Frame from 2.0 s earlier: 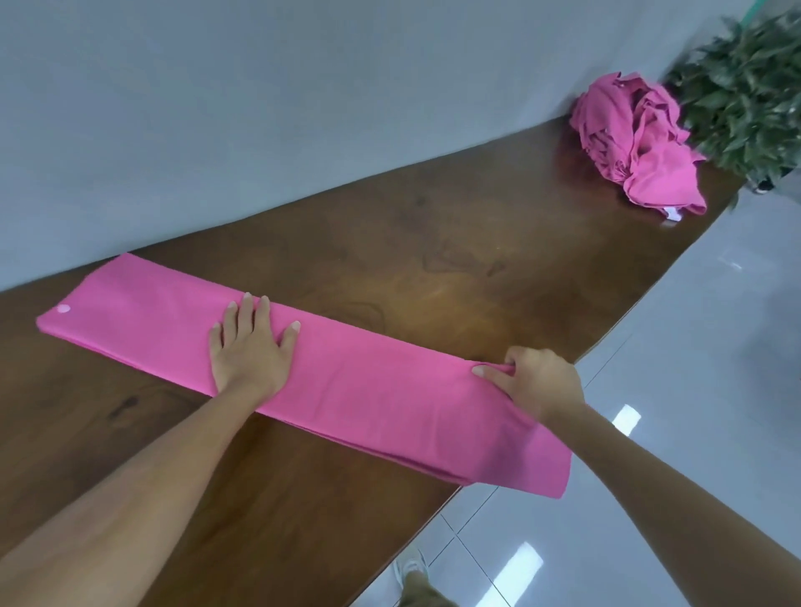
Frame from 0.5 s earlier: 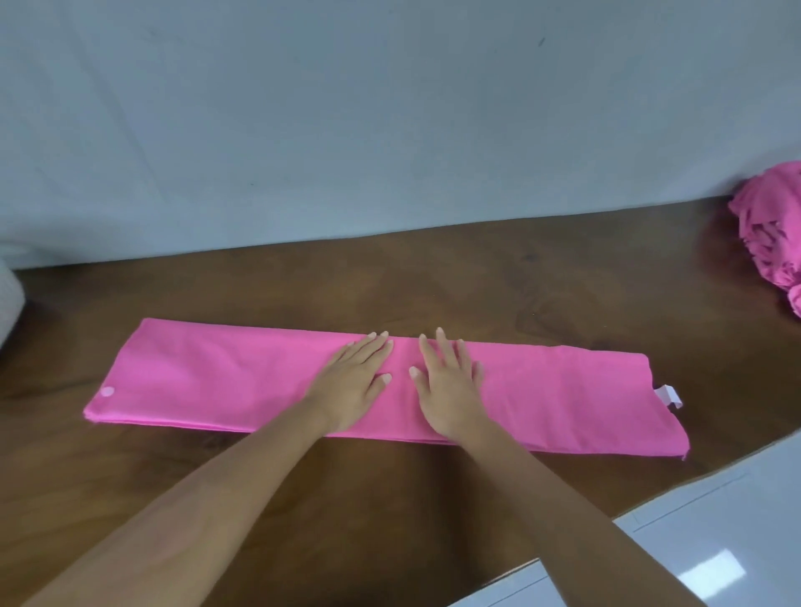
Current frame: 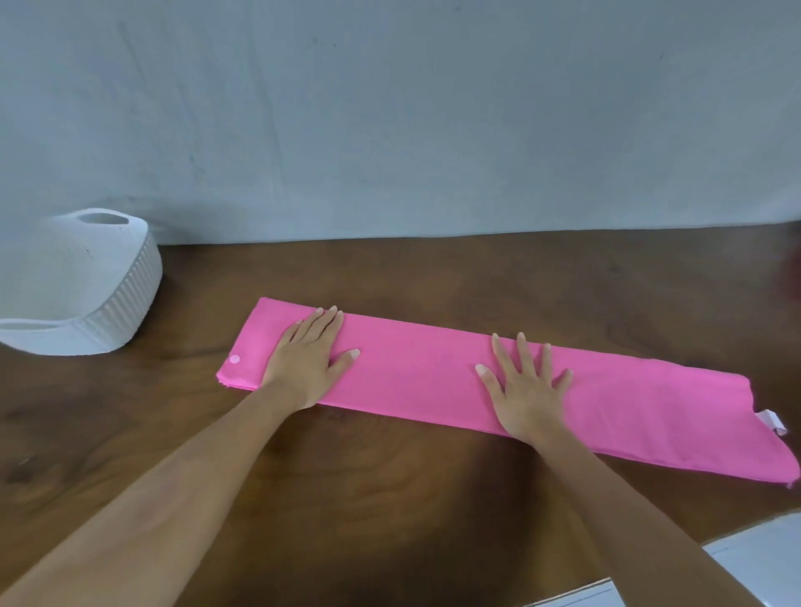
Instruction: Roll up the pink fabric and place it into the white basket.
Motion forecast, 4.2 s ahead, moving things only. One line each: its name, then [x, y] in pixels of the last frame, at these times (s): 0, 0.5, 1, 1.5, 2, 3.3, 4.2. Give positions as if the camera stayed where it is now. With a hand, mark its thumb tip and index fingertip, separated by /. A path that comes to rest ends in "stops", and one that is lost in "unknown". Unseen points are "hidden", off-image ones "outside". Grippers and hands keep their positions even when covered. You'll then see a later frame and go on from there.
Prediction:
left hand: [354, 348]/[338, 309] [316, 326]/[283, 300] [466, 347]/[450, 316] [500, 350]/[469, 316] [507, 352]/[471, 317] [607, 521]/[534, 492] [751, 393]/[710, 379]
right hand: [483, 365]/[498, 335] [470, 355]/[483, 326] [482, 341]/[485, 315] [591, 361]/[591, 328] [682, 369]/[676, 334] [683, 371]/[673, 341] [741, 385]/[728, 367]

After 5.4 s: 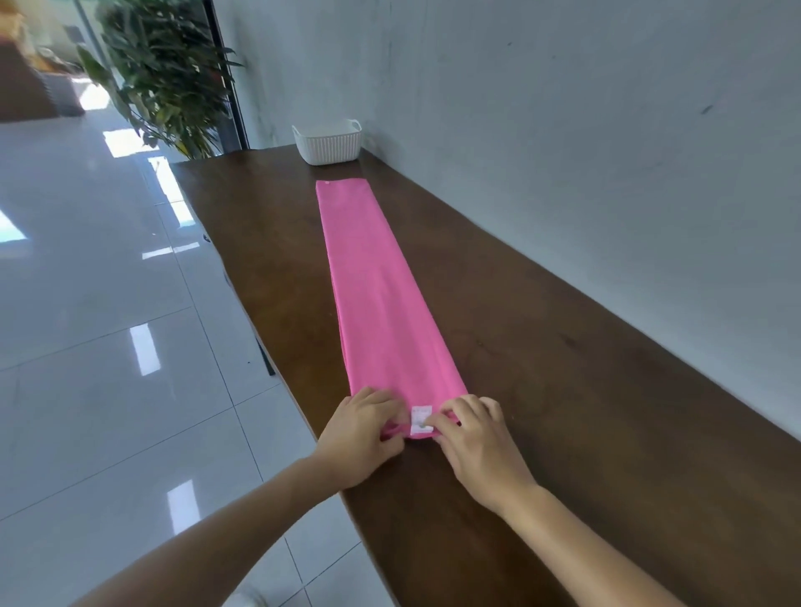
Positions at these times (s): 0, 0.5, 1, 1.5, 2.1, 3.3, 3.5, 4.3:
left hand: [402, 433]/[405, 429] [414, 430]/[411, 421] [392, 422]/[382, 429] [391, 446]/[394, 432] [391, 430]/[379, 434] [380, 417]/[375, 405] [377, 408]/[371, 406] [359, 417]/[359, 429]
right hand: [437, 441]/[430, 423] [431, 429]/[431, 418] [427, 431]/[425, 423] [427, 447]/[414, 435] [430, 442]/[419, 424] [424, 420]/[419, 406] [422, 403]/[417, 404] [417, 431]/[419, 427]

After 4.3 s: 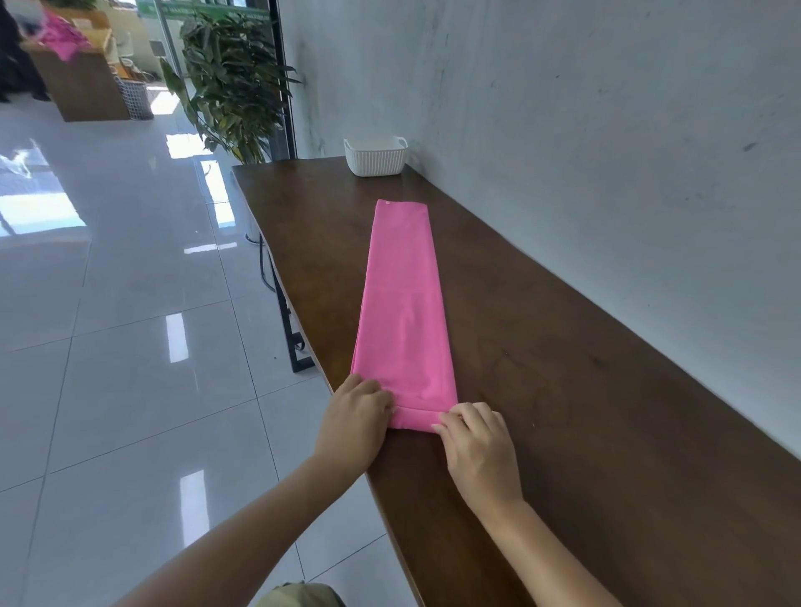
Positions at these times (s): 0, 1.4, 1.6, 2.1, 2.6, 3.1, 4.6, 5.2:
pink fabric towel with loop strap: [404, 313] [403, 297] [402, 293] [399, 284] [395, 276] [392, 267] [382, 253] [386, 251]
left hand: [388, 405]/[387, 416] [396, 380]/[391, 375] [395, 370]/[389, 367] [387, 356]/[378, 349] [383, 345]/[379, 333] [388, 323]/[371, 329] [363, 284]/[363, 286] [366, 289]/[363, 292]
right hand: [442, 424]/[443, 422] [443, 368]/[459, 374] [433, 374]/[444, 373] [428, 360]/[435, 357] [426, 331]/[442, 336] [423, 331]/[436, 327] [412, 284]/[420, 302] [413, 282]/[420, 293]

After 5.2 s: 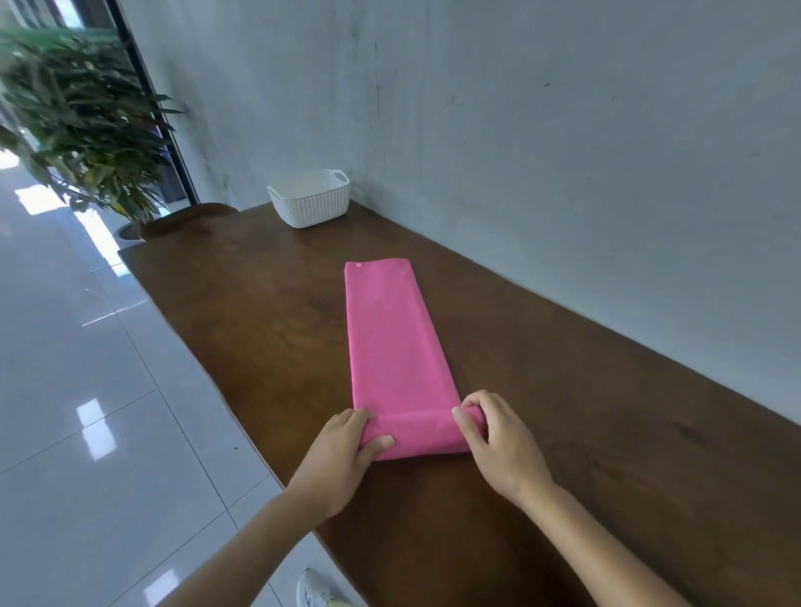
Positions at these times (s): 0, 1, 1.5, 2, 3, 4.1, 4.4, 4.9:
pink fabric towel with loop strap: [398, 363] [390, 362] [387, 377] [386, 386] [380, 389] [372, 381] [374, 403] [373, 391]
left hand: [390, 432]/[378, 426] [374, 429]/[356, 392] [369, 418]/[365, 424] [356, 419]/[350, 416] [363, 412]/[357, 421] [353, 405]/[349, 393] [348, 410]/[349, 415] [351, 405]/[342, 388]
right hand: [458, 409]/[462, 412] [436, 383]/[453, 394] [432, 424]/[443, 394] [423, 414]/[443, 421] [431, 410]/[436, 393] [415, 378]/[423, 381] [415, 414]/[421, 384] [407, 372]/[420, 384]

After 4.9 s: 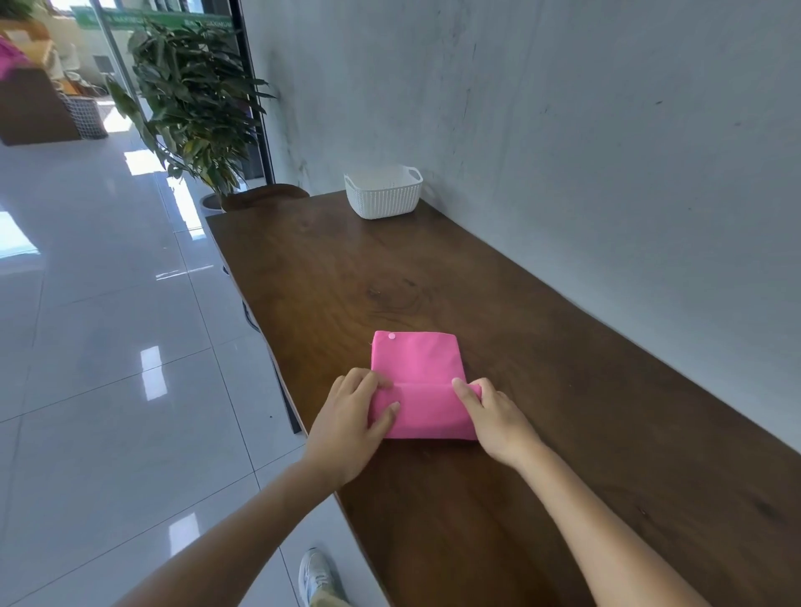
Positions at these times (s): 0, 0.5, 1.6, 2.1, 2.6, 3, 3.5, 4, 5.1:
pink fabric towel with loop strap: [421, 390] [418, 387] [416, 416] [418, 393] [418, 393] [404, 409] [391, 387] [348, 395] [317, 389]
left hand: [399, 399]/[392, 381] [403, 411]/[395, 371] [398, 393]/[396, 383] [422, 419]/[410, 370] [412, 405]/[410, 368] [420, 431]/[410, 361] [429, 411]/[403, 343] [370, 360]/[351, 333] [336, 347]/[316, 325]
right hand: [458, 378]/[467, 393] [458, 372]/[467, 381] [447, 369]/[455, 383] [443, 345]/[446, 357] [433, 390]/[450, 355] [415, 387]/[434, 368] [443, 313]/[419, 336] [397, 389]/[389, 392] [402, 393]/[392, 400]

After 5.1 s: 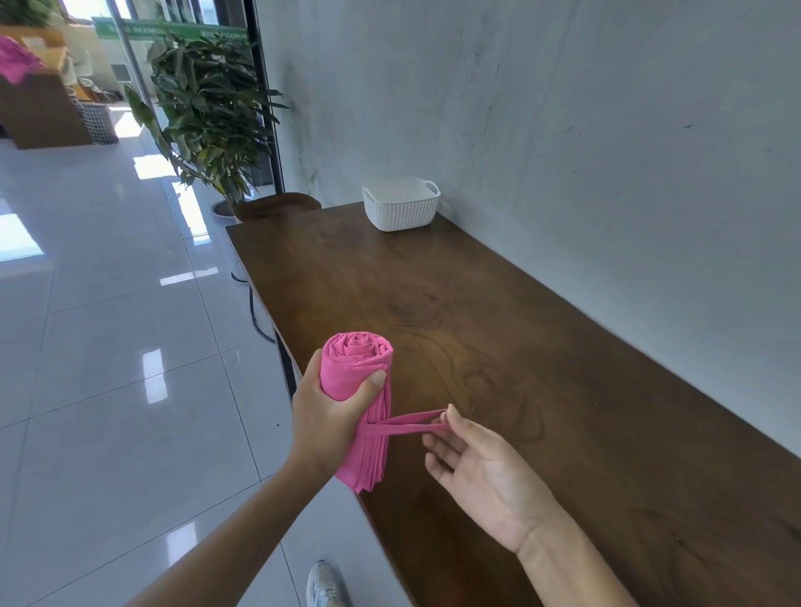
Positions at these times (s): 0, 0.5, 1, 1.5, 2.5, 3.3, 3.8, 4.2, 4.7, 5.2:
pink fabric towel with loop strap: [358, 408] [360, 413] [344, 392] [319, 328] [256, 270] [238, 248] [306, 204] [377, 164] [400, 190] [405, 190]
left hand: [381, 368]/[353, 342] [376, 368]/[358, 351] [375, 356]/[358, 336] [339, 287]/[343, 300] [247, 281]/[276, 254] [228, 246]/[247, 234] [302, 205]/[303, 192] [374, 166]/[370, 155] [396, 191]/[389, 182] [392, 196]/[391, 183]
right hand: [443, 414]/[433, 421] [434, 398]/[419, 372] [374, 358]/[379, 338] [332, 289]/[357, 292] [264, 233]/[294, 246] [263, 234]/[275, 233] [372, 255]/[395, 253] [377, 252]/[398, 253] stops

